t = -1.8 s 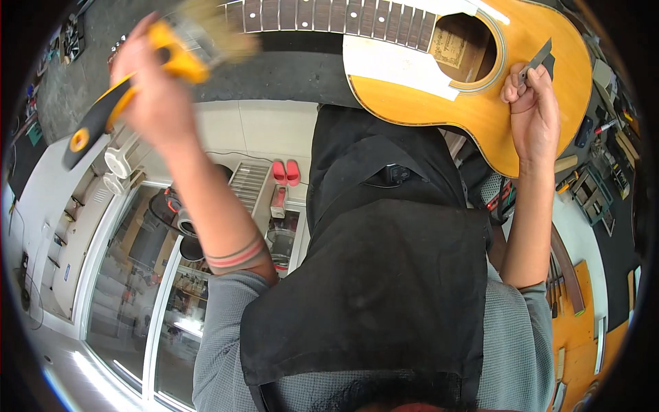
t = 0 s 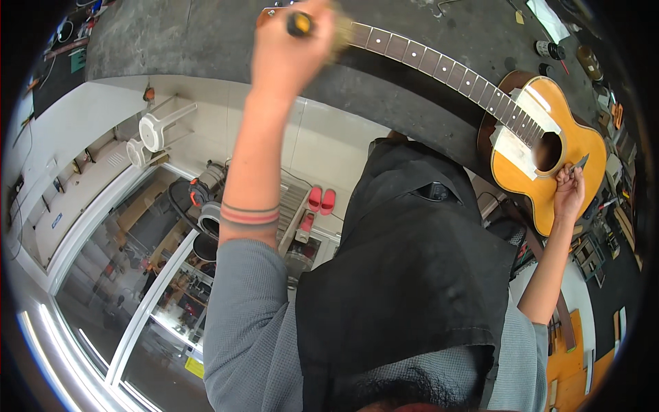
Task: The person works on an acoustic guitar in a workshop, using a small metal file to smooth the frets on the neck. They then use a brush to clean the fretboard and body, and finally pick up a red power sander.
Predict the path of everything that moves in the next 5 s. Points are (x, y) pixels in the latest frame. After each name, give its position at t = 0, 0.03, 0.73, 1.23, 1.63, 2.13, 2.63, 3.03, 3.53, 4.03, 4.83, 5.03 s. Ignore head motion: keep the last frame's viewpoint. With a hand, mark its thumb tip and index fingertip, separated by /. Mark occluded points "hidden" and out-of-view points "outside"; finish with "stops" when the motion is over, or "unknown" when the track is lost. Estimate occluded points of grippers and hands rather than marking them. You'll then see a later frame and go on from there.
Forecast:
yellow and black paintbrush: (314, 26) (301, 23) (299, 70) (348, 96) (447, 106) (512, 149) (523, 146) (432, 89) (342, 42) (497, 91) outside outside
small flat metal file: (579, 165) (578, 166) (577, 165) (575, 160) (571, 158) (568, 156) (568, 155) (567, 154) (565, 151) (566, 151) (524, 226) (525, 213)
left hand: (324, 9)/outside (315, 9)/outside (309, 51)/(316, 38) (345, 69)/(347, 57) (451, 83)/(452, 66) (526, 136)/(528, 129) (534, 135)/(540, 125) (460, 83)/(461, 62) (379, 35)/(361, 21) (510, 84)/(499, 70) outside (496, 31)/(506, 25)
right hand: (578, 170)/(573, 168) (578, 170)/(573, 168) (576, 169)/(571, 168) (572, 165)/(569, 165) (569, 162)/(565, 165) (566, 162)/(560, 162) (565, 161)/(559, 161) (564, 160)/(559, 160) (563, 157)/(559, 161) (563, 156)/(560, 158) (518, 232)/(521, 228) (500, 232)/(505, 224)

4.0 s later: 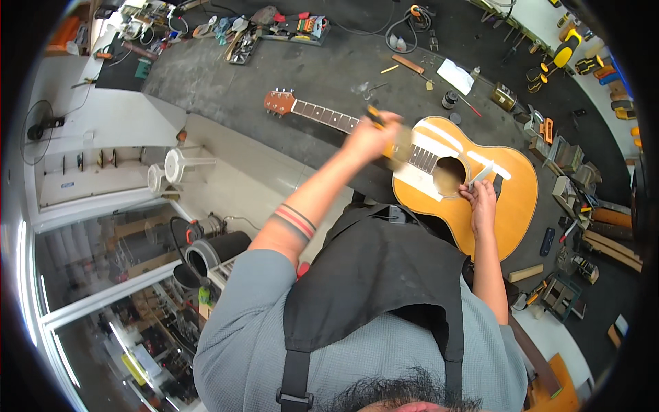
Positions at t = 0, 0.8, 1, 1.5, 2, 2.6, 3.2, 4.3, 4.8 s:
yellow and black paintbrush: (387, 132) (343, 31) (350, 41) stops
small flat metal file: (481, 176) (446, 250) (435, 228) (393, 158) (390, 133) hidden hidden hidden hidden
left hand: (395, 125)/(393, 121) (362, 41)/(370, 34) (391, 96)/(399, 90) (382, 150)/(398, 148) (384, 140)/(383, 145) (478, 118)/(483, 126) (427, 211)/(431, 205) outside (380, 408)/(406, 396)
right hand: (478, 181)/(476, 185) (440, 255)/(444, 252) (422, 257)/(430, 253) (395, 166)/(391, 155) (394, 213)/(391, 204) (361, 307)/(359, 307) unknown

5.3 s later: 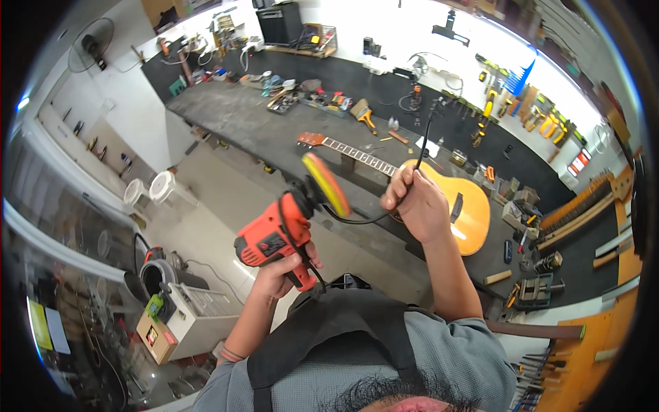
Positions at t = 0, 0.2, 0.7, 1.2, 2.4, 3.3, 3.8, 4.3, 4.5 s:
red corded power sander: (280, 227) (281, 241) (334, 235) (333, 221) (233, 231) (176, 222) (156, 185) (177, 180) (196, 152)
left hand: (299, 262)/(310, 231) (291, 277)/(302, 252) (363, 275)/(366, 245) (363, 269)/(368, 242) (230, 245)/(236, 223) (158, 223)/(164, 215) (163, 197)/(171, 188) (168, 190)/(179, 177) (192, 161)/(201, 150)
right hand: (417, 173)/(404, 180) (463, 148)/(451, 149) (528, 167)/(519, 161) (574, 192)/(569, 183) (606, 185)/(605, 179) (576, 123)/(575, 117) (497, 88)/(493, 87) (499, 92)/(494, 94) (333, 101)/(327, 111)

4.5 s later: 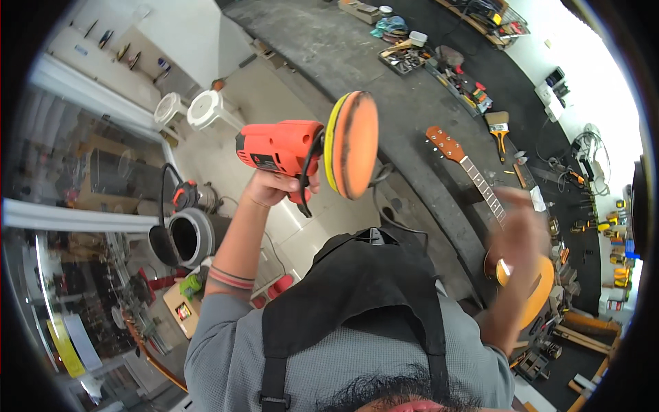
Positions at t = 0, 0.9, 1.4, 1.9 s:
red corded power sander: (288, 147) (141, 86) (234, 32) (292, 43)
left hand: (292, 188)/(307, 157) (165, 85)/(164, 84) (255, 43)/(253, 40) (311, 61)/(310, 57)
right hand: (540, 202)/(521, 194) (435, 60)/(429, 67) (525, 102)/(518, 98) (537, 107)/(530, 104)

